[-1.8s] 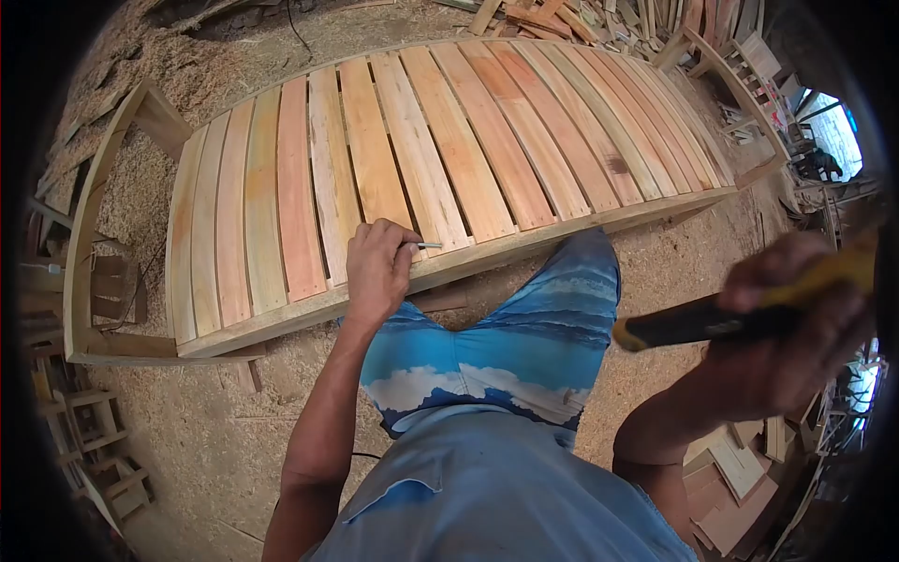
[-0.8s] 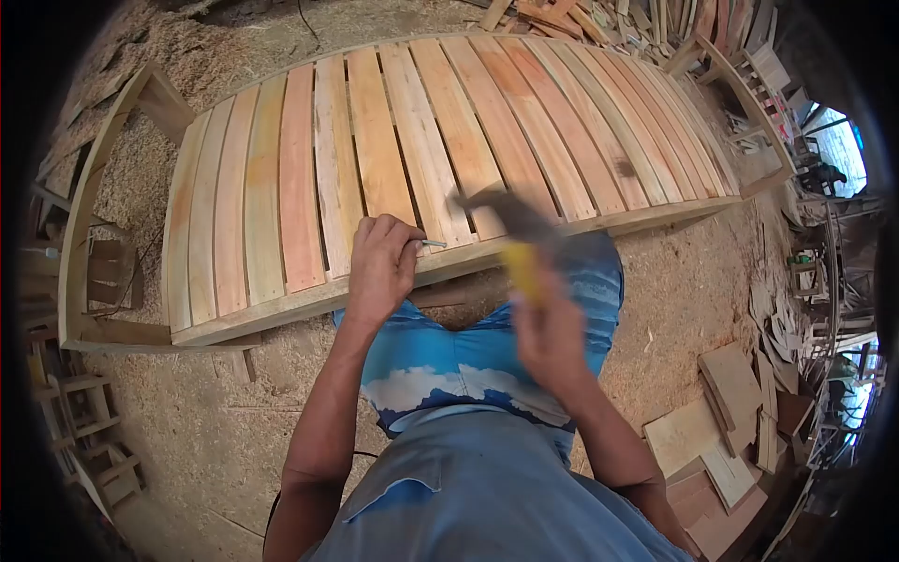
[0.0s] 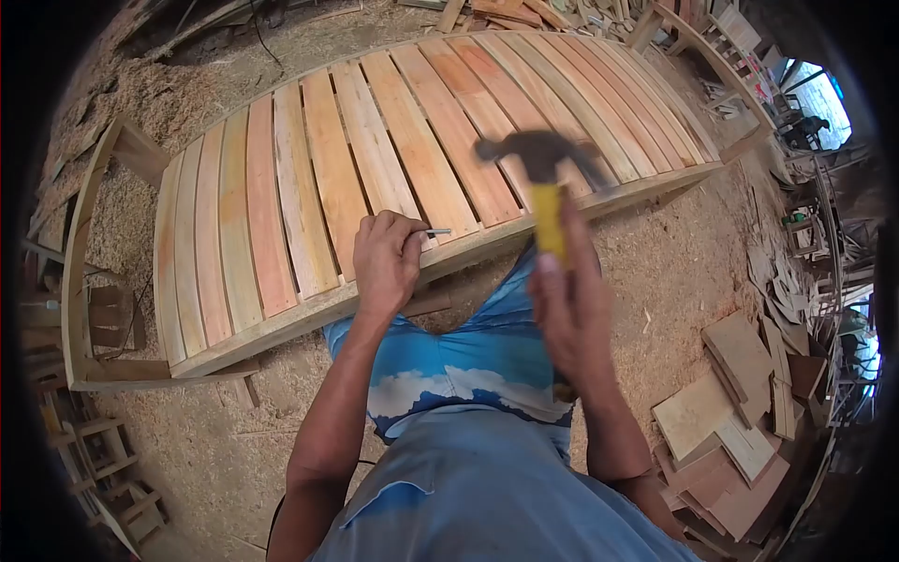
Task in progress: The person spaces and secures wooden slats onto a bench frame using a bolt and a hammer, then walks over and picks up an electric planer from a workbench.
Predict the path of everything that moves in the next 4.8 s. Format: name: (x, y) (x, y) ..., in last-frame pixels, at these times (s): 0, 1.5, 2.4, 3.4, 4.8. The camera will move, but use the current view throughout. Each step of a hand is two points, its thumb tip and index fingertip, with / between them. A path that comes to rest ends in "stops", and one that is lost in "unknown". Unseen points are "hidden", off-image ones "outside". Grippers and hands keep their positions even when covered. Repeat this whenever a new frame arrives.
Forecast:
claw hammer with yellow and black handle: (549, 239) (792, 284) (524, 282) (541, 196) (541, 196)
small metal bolt: (435, 232) (455, 228) (451, 230) (219, 287) (223, 284)
wooden support post with flat base: (427, 303) (427, 303) (427, 303) (397, 309) (356, 322)
left hand: (420, 237)/(421, 230) (439, 232)/(439, 226) (436, 233)/(436, 229) (230, 302)/(231, 282) (232, 296)/(216, 274)
right hand: (544, 256)/(566, 194) (754, 241)/(757, 205) (525, 297)/(540, 240) (415, 290)/(426, 267) (356, 314)/(360, 290)

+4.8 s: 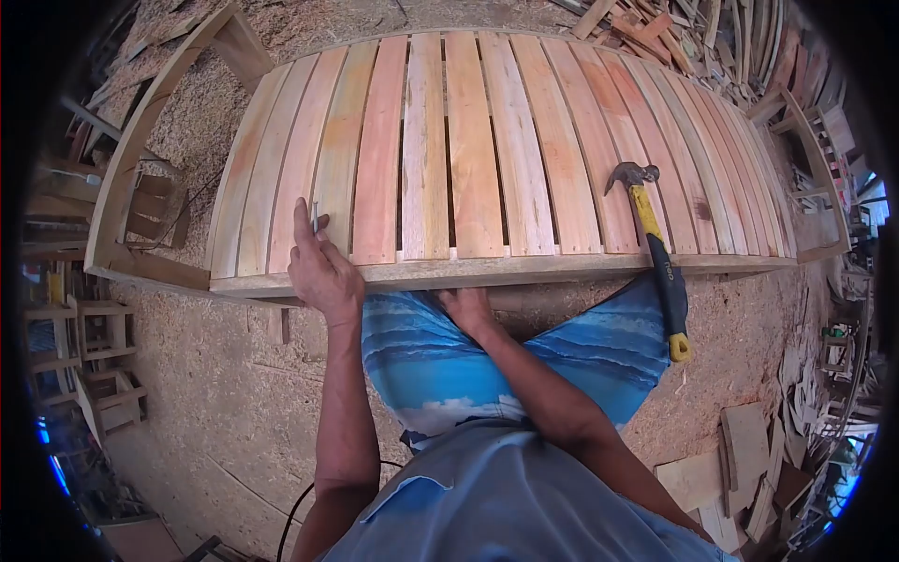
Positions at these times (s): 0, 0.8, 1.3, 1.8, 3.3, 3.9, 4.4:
claw hammer with yellow and black handle: (652, 236) (647, 240) (794, 253) (649, 198) (700, 254) (558, 269) (849, 362)
small metal bolt: (315, 218) (405, 251) (404, 252) (403, 254) (419, 253) (419, 227) (453, 252)
wooden support post with flat base: (433, 298) (477, 305) stops
left hand: (321, 234)/(310, 204) (386, 254)/(391, 245) (383, 254)/(391, 245) (383, 258)/(389, 248) (397, 256)/(403, 249) (398, 239)/(403, 229) (433, 255)/(441, 245)
right hand: (437, 291)/(448, 268) (641, 286)/(658, 254) (769, 305)/(850, 207) (514, 292)/(552, 187) (568, 300)/(598, 236) (541, 307)/(549, 252) unknown

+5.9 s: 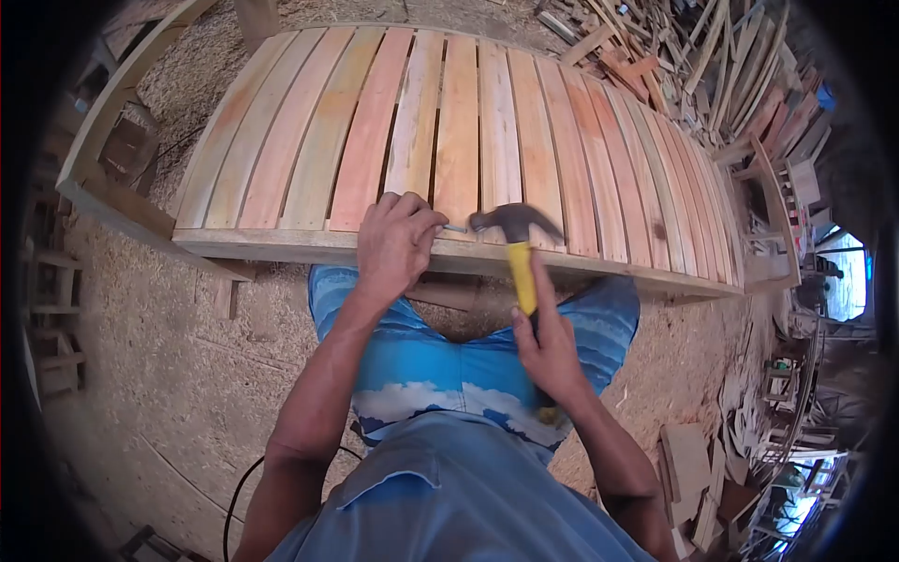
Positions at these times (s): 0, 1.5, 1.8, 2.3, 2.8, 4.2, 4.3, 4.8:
claw hammer with yellow and black handle: (525, 292) (553, 204) (553, 204) (553, 204) (553, 204) (553, 204) (553, 204) (545, 214)
left hand: (433, 234)/(439, 227) (421, 280)/(403, 260) (413, 270)/(396, 261) (393, 268)/(365, 254) (362, 261)/(349, 256) (353, 256)/(344, 247) (349, 259)/(333, 246) (225, 255)/(209, 231)
right hand: (525, 306)/(544, 248) (451, 270)/(455, 268) (451, 256)/(441, 258) (441, 271)/(425, 270) (473, 240)/(444, 230) (470, 238)/(440, 222) (467, 239)/(438, 229) (532, 239)/(551, 207)

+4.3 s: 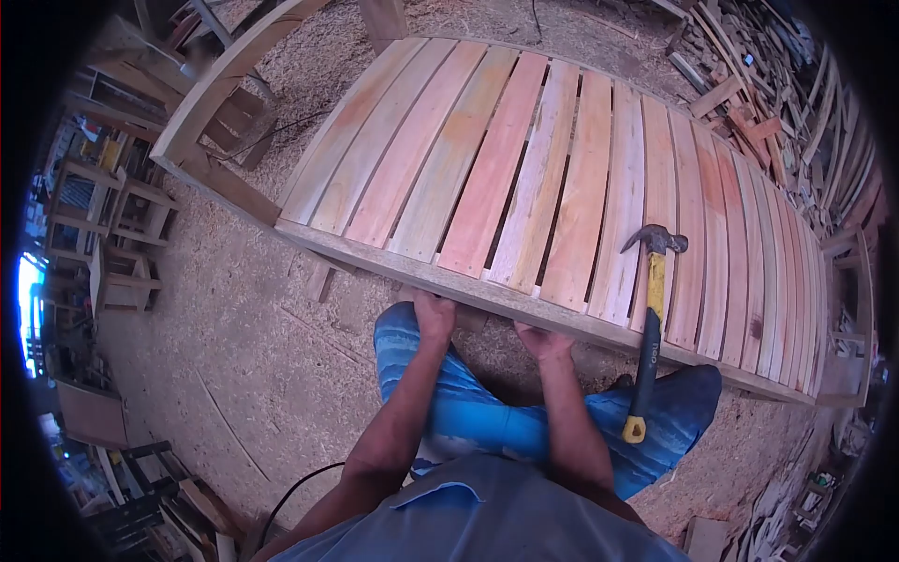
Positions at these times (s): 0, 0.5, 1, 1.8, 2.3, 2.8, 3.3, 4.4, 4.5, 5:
claw hammer with yellow and black handle: (655, 306) (653, 306) (627, 318) (460, 284) (468, 281) (782, 341) (677, 253) (631, 319) (498, 325) (822, 416)
small metal bolt: hidden hidden (385, 212) (368, 194) (385, 229) (388, 244) (401, 242) (402, 248) (401, 249) (437, 257)
left hand: (451, 287)/(438, 269) (324, 269)/(312, 240) (369, 220)/(376, 206) (355, 212)/(355, 201) (366, 235)/(370, 228) (369, 244)/(375, 236) (383, 240)/(384, 233) (381, 245)/(387, 238) (382, 246)/(387, 238) (417, 254)/(422, 247)
right hand: (571, 297)/(546, 281) (634, 330)/(661, 301) (597, 343)/(617, 307) (459, 313)/(460, 240) (466, 307)/(472, 242) unknown

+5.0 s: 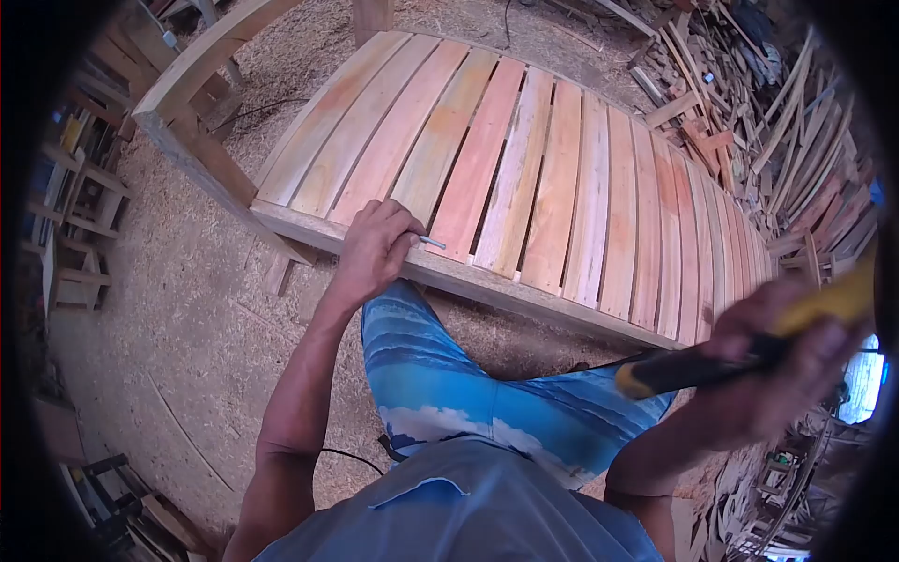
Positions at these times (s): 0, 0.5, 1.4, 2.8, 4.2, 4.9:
claw hammer with yellow and black handle: (794, 326) (576, 276) (724, 340) (569, 243) stops
wooden support post with flat base: hidden hidden hidden (370, 283) (409, 297) (409, 297)
left hand: (412, 238)/(417, 232) (414, 239)/(421, 231) (426, 243)/(431, 237) (421, 283)/(413, 268) (375, 263)/(361, 259) (369, 260)/(354, 249)
right hand: (837, 329)/(824, 258) (567, 300)/(594, 241) (648, 306)/(663, 267) (523, 312)/(539, 249) (554, 323)/(557, 280) (554, 321)/(556, 281)

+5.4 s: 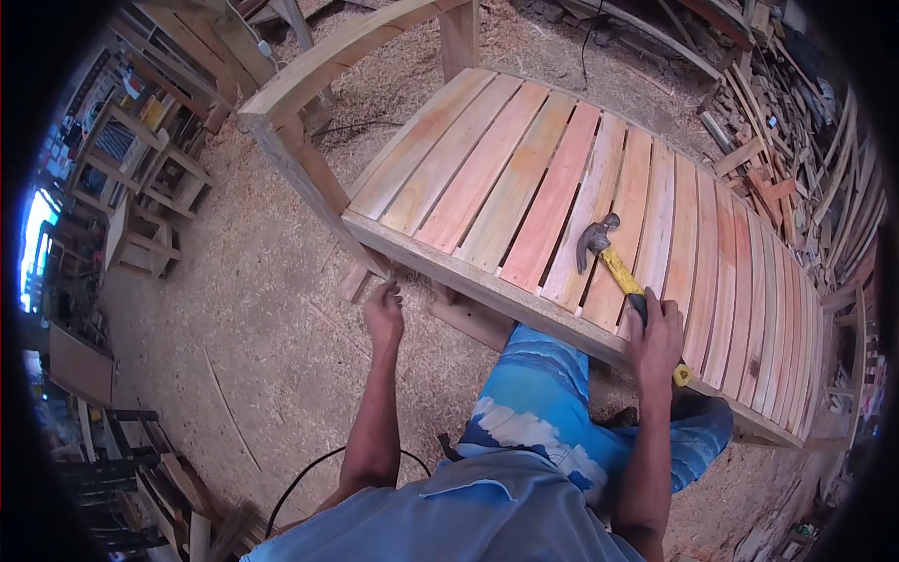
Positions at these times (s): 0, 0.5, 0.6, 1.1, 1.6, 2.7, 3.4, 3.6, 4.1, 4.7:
claw hammer with yellow and black handle: (632, 288) (580, 315) (577, 314) (657, 209) (628, 218) (502, 290) (622, 256) (508, 284) (663, 314) (661, 291)
small metal bolt: hidden (410, 225) (419, 234) (418, 235) (420, 235) (430, 238) (431, 238) (430, 238) (419, 191) (429, 184)
left hand: (391, 293)/(396, 282) (399, 224)/(403, 218) (404, 230)/(407, 222) (403, 233)/(409, 226) (404, 232)/(409, 226) (413, 236)/(420, 230) (414, 235)/(420, 229) (412, 226)/(417, 221) (412, 200)/(408, 190) (423, 190)/(415, 188)
right hand: (635, 315)/(649, 288) (556, 325)/(566, 294) (561, 325)/(583, 283) (554, 216)/(638, 135) (547, 250)/(633, 170) (494, 306)/(504, 250) (540, 270)/(612, 215) (496, 310)/(508, 255) (670, 335)/(672, 307) (663, 301)/(676, 280)

